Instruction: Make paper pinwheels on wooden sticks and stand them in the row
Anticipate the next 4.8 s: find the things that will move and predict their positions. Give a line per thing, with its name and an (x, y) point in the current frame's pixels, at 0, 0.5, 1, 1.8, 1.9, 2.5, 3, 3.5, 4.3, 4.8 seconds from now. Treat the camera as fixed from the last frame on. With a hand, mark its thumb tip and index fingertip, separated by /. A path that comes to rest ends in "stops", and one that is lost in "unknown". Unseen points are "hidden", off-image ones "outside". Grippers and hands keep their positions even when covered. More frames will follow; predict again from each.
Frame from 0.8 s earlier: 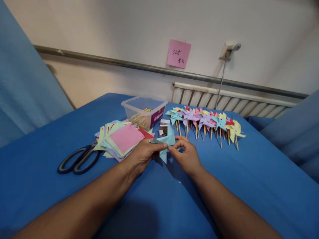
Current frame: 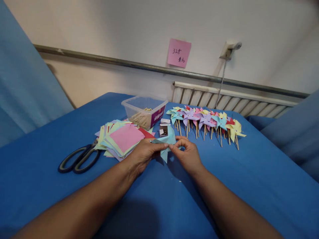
light blue paper pinwheel: (167, 144) (167, 143) (169, 144) (154, 129) stops
left hand: (170, 145)/(169, 145) (169, 144)/(169, 143) (171, 147)/(170, 146) (155, 131)/(151, 133) stops
right hand: (170, 145)/(173, 151) (170, 145)/(175, 149) (169, 145)/(174, 141) (174, 139)/(173, 138) (171, 139)/(169, 138) (163, 134)/(167, 134) (164, 135)/(165, 135) (166, 134)/(166, 137) stops

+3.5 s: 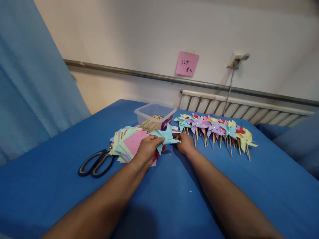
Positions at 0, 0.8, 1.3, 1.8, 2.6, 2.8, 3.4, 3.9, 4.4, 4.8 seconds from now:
right hand: (176, 140)/(175, 143) (174, 138)/(174, 141) (175, 138)/(176, 141) (175, 141)/(176, 142) (177, 136)/(179, 140) (178, 148)/(180, 155) (182, 153)/(183, 155) (178, 158)/(180, 160) (186, 152)/(186, 153) (187, 159)/(182, 159)

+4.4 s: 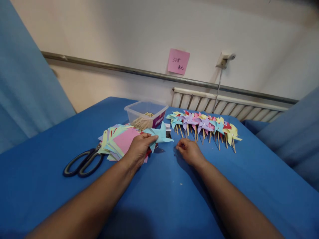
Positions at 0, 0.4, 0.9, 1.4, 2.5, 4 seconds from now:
right hand: (177, 149)/(176, 150) (177, 155)/(173, 156) (177, 157)/(174, 158) (177, 159)/(175, 160) (175, 158)/(173, 160) (178, 152)/(176, 153)

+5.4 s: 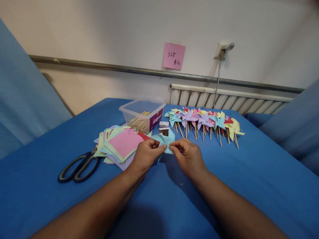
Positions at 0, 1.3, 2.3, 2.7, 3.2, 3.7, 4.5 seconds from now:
left hand: (169, 146)/(161, 150) (166, 147)/(167, 148) (167, 147)/(165, 146) (166, 147)/(164, 148) (167, 148)/(165, 148) (168, 143)/(163, 146) (172, 149)/(170, 140)

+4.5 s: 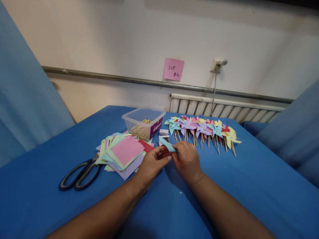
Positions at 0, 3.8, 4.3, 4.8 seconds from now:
left hand: (173, 157)/(171, 148) (175, 146)/(172, 153) stops
right hand: (176, 150)/(172, 149) (177, 154)/(177, 151) (178, 152)/(176, 156) (176, 154)/(177, 160)

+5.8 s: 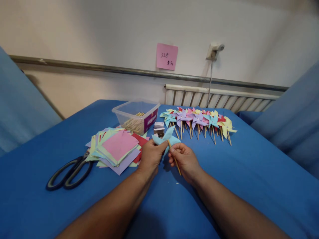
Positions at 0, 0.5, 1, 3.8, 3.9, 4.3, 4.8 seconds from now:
wooden stick: (175, 158) (175, 158) (176, 158) (177, 157) (177, 157) (176, 159) (178, 164)
right hand: (169, 148)/(172, 151) (170, 148)/(172, 150) (170, 147)/(173, 150) (169, 147)/(174, 150) (169, 147)/(174, 150) (170, 147)/(174, 150) (174, 146)/(176, 145)

